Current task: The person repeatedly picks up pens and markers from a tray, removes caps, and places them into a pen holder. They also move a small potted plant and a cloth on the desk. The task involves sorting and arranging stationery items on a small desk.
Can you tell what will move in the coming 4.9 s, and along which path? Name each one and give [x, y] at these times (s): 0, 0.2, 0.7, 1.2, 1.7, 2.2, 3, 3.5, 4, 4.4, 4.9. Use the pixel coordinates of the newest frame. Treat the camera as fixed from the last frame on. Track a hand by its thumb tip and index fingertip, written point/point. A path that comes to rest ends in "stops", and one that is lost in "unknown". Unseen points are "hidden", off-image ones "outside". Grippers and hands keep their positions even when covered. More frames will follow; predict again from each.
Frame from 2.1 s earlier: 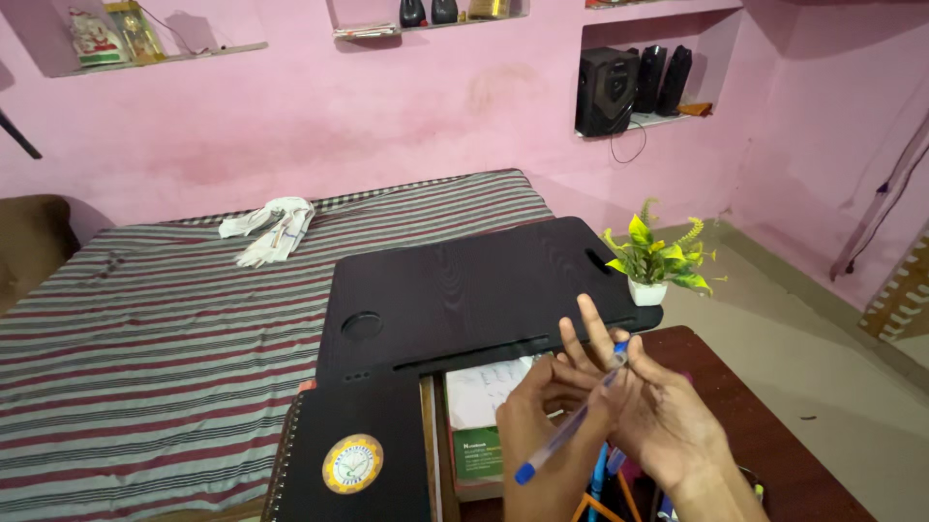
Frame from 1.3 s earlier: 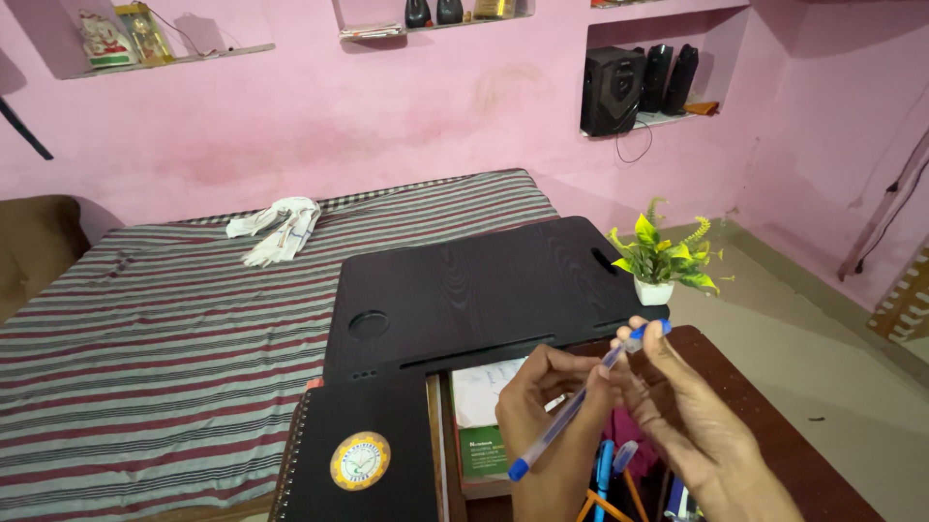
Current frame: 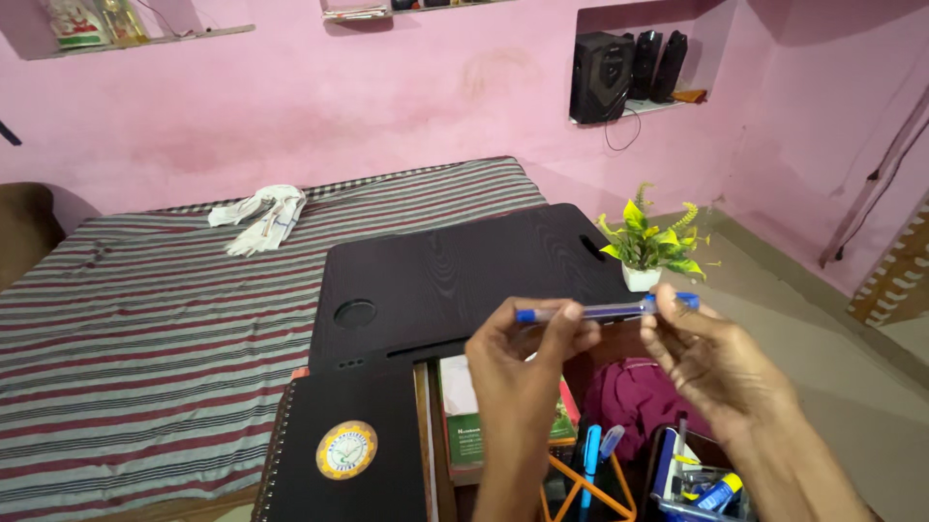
clear pen with bright blue cap: [607, 310] [596, 318] [601, 416] hidden hidden hidden hidden hidden hidden hidden hidden
grey-blue pen with clear cap: hidden hidden hidden hidden [694, 520] outside [627, 272] [526, 275] [542, 407] [555, 419] [568, 401]
left hand: [572, 304]/[575, 306] [562, 310]/[561, 318] [556, 419]/[526, 383] [613, 440]/[606, 422] [621, 458]/[620, 436] [630, 446]/[630, 427] [635, 328]/[619, 290] [530, 283]/[580, 282] [584, 374]/[586, 366] [596, 391]/[590, 388] [602, 374]/[593, 358]
right hand: [662, 295]/[662, 291] [650, 304]/[653, 308] [601, 392]/[615, 382] [706, 517]/[700, 490] outside/[702, 507] [709, 478]/[711, 464] [618, 272]/[620, 269] [678, 299]/[622, 295] [680, 326]/[574, 348] [690, 321]/[593, 346] [646, 333]/[615, 323]

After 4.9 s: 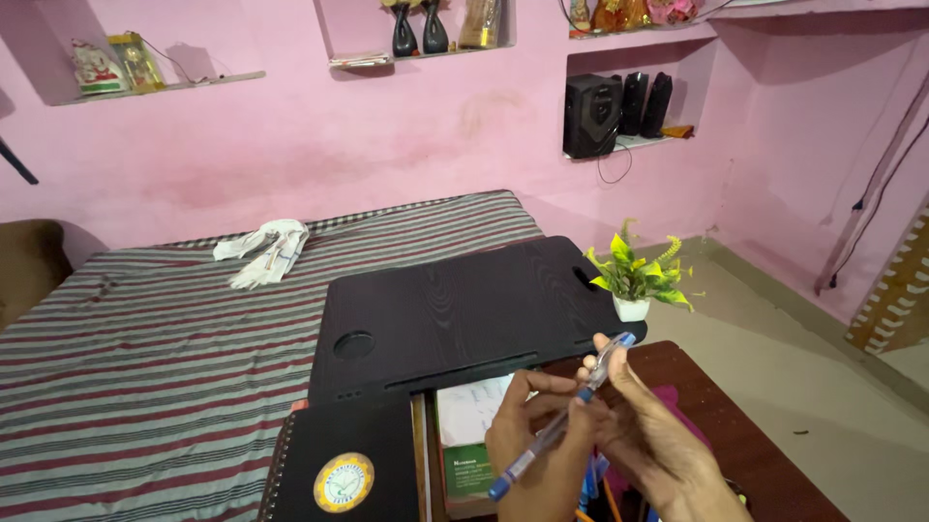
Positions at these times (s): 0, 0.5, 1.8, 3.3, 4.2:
grey-blue pen with clear cap: [553, 428] [552, 412] [567, 333] hidden hidden
translucent pen with dark blue cap: hidden hidden hidden outside [605, 380]
left hand: [580, 400]/[572, 385] [582, 388]/[579, 386] [563, 324]/[567, 321] [601, 476]/[599, 437] [613, 405]/[617, 406]
right hand: [627, 361]/[599, 351] [622, 343]/[594, 350] [622, 339]/[613, 325] [734, 505]/[724, 488] [627, 420]/[610, 413]

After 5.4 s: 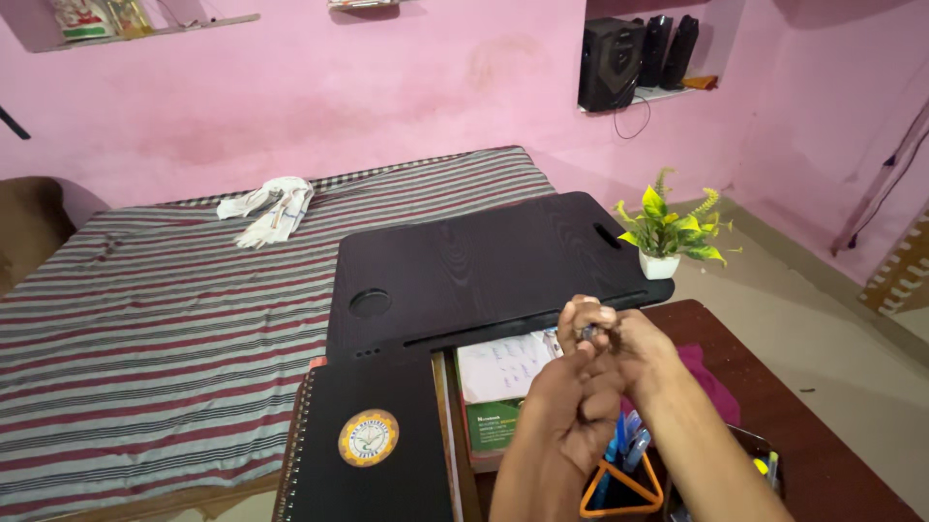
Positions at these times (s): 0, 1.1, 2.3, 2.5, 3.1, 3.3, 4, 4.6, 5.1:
translucent pen with dark blue cap: [586, 334] [569, 283] [516, 373] [542, 405] [532, 406] [543, 402] [560, 397] [557, 387] [555, 319]
left hand: [589, 340]/[601, 345] [580, 332]/[581, 337] [528, 304]/[585, 339] [554, 349]/[585, 361] [542, 363]/[575, 386] [558, 364]/[564, 364] [584, 358]/[579, 360] [585, 349]/[583, 351] [560, 305]/[561, 308]
right hand: [594, 321]/[608, 319] [565, 288]/[563, 291] [646, 315]/[572, 318] [655, 325]/[569, 342] [657, 324]/[580, 341] [613, 333]/[594, 331] [615, 326]/[597, 326] [615, 326]/[595, 323] [641, 309]/[627, 299]

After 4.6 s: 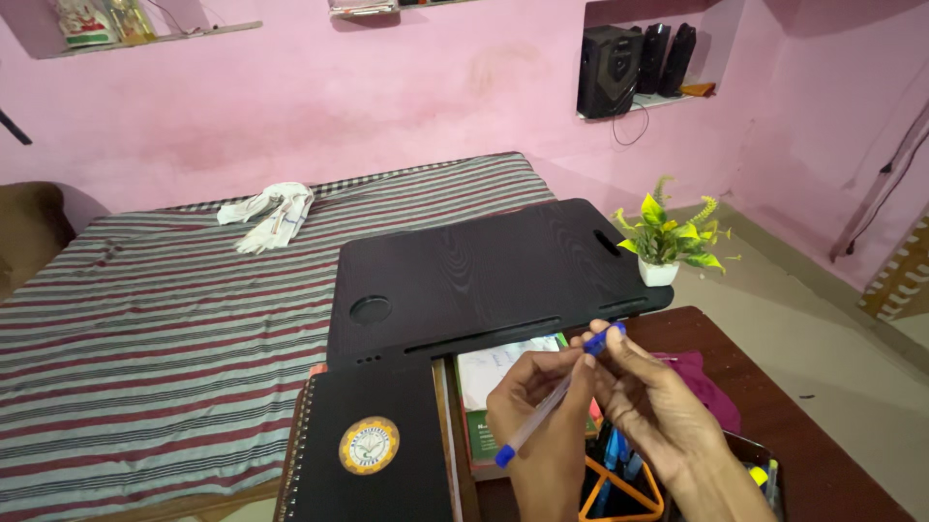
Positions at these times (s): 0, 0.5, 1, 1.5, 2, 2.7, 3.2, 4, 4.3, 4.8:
translucent pen with dark blue cap: [557, 396] [556, 329] [599, 319] [635, 336] [611, 434] hidden hidden hidden hidden hidden
clear pen with black ends: hidden hidden hidden hidden hidden hidden [711, 355] [552, 333] [533, 413] [536, 410]
left hand: [585, 359]/[583, 360] [561, 315]/[562, 318] [614, 307]/[608, 307] [581, 408]/[563, 425] [586, 442]/[578, 430] [666, 446]/[666, 443] [634, 395]/[625, 374] [555, 334]/[561, 326] [559, 388]/[586, 396] [566, 377]/[584, 401]
right hand: [615, 335]/[595, 331] [641, 319]/[627, 309] [681, 312]/[674, 304] [671, 314]/[677, 305] [625, 438]/[605, 401] [742, 445]/[697, 411] [731, 370]/[729, 357] [672, 285]/[570, 266] [678, 303]/[577, 287] [673, 304]/[565, 292]

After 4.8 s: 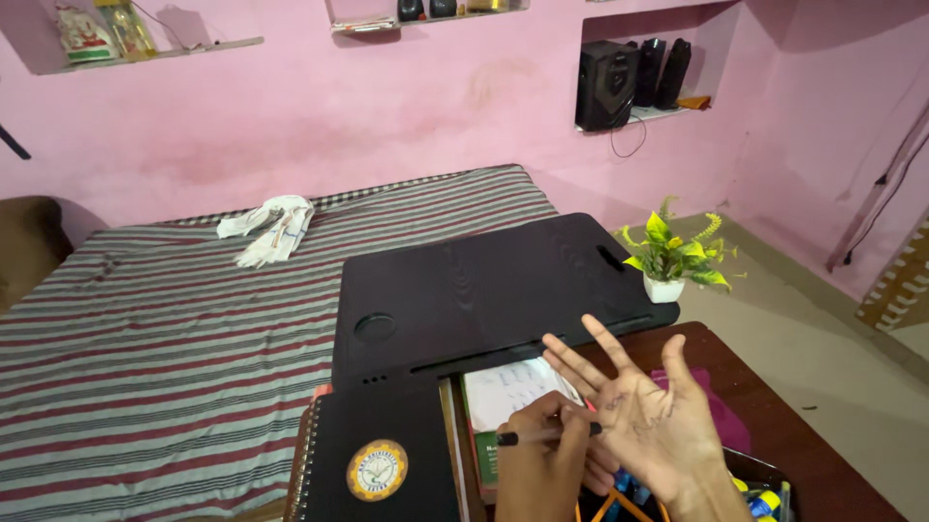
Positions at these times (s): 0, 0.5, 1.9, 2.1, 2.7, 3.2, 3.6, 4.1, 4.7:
clear pen with black ends: [549, 434] [521, 423] [525, 422] [572, 427] [591, 468] [602, 463] [611, 458] [611, 458] hidden
dark grey pen with black ends: hidden hidden hidden hidden hidden hidden hidden outside [702, 410]
left hand: [579, 401]/[597, 424] [555, 394]/[571, 401] [570, 407]/[571, 393] [613, 433]/[614, 412] [561, 492]/[555, 464] outside/[576, 490] [578, 486]/[563, 433] outside/[748, 490] [697, 400]/[651, 377]
right hand: [685, 329]/[579, 318] [684, 334]/[581, 321] [632, 352]/[580, 357] [617, 391]/[603, 393] [607, 443]/[600, 445] [600, 440]/[601, 437] [670, 450]/[673, 442] outside [708, 420]/[709, 419]

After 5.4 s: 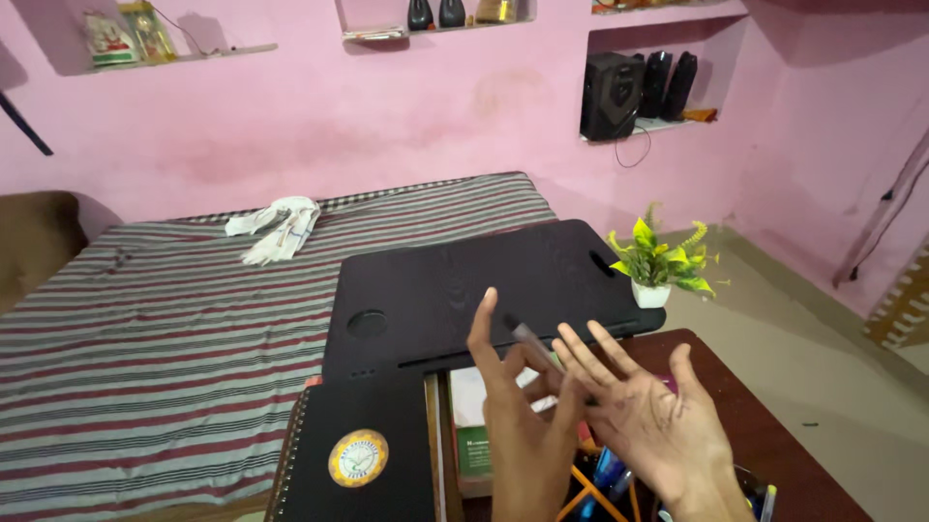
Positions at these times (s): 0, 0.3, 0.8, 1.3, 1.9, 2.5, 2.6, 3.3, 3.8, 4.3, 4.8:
dark grey pen with black ends: [549, 360] [544, 384] [524, 387] [594, 459] hidden hidden hidden hidden hidden hidden hidden
pen with yellow cap: hidden hidden hidden hidden hidden outside [767, 479] [621, 383] [650, 385] [511, 418] [587, 468]
left hand: [572, 378]/[488, 297] [569, 391]/[560, 368] [544, 383]/[544, 382] [535, 494]/[518, 458] [574, 446]/[570, 419] [615, 460]/[623, 444] [619, 459]/[625, 442] [615, 434]/[606, 434] [650, 409]/[645, 341] [487, 394]/[546, 388] [608, 428]/[634, 464]
right hand: [689, 332]/[575, 319] [688, 358]/[585, 341] [620, 355]/[574, 368] [630, 435]/[621, 428] [726, 511]/[763, 502] [752, 491]/[784, 495] [746, 446]/[771, 456] [645, 364]/[602, 374] [685, 337]/[654, 348] [666, 383]/[647, 391] [722, 387]/[640, 395]

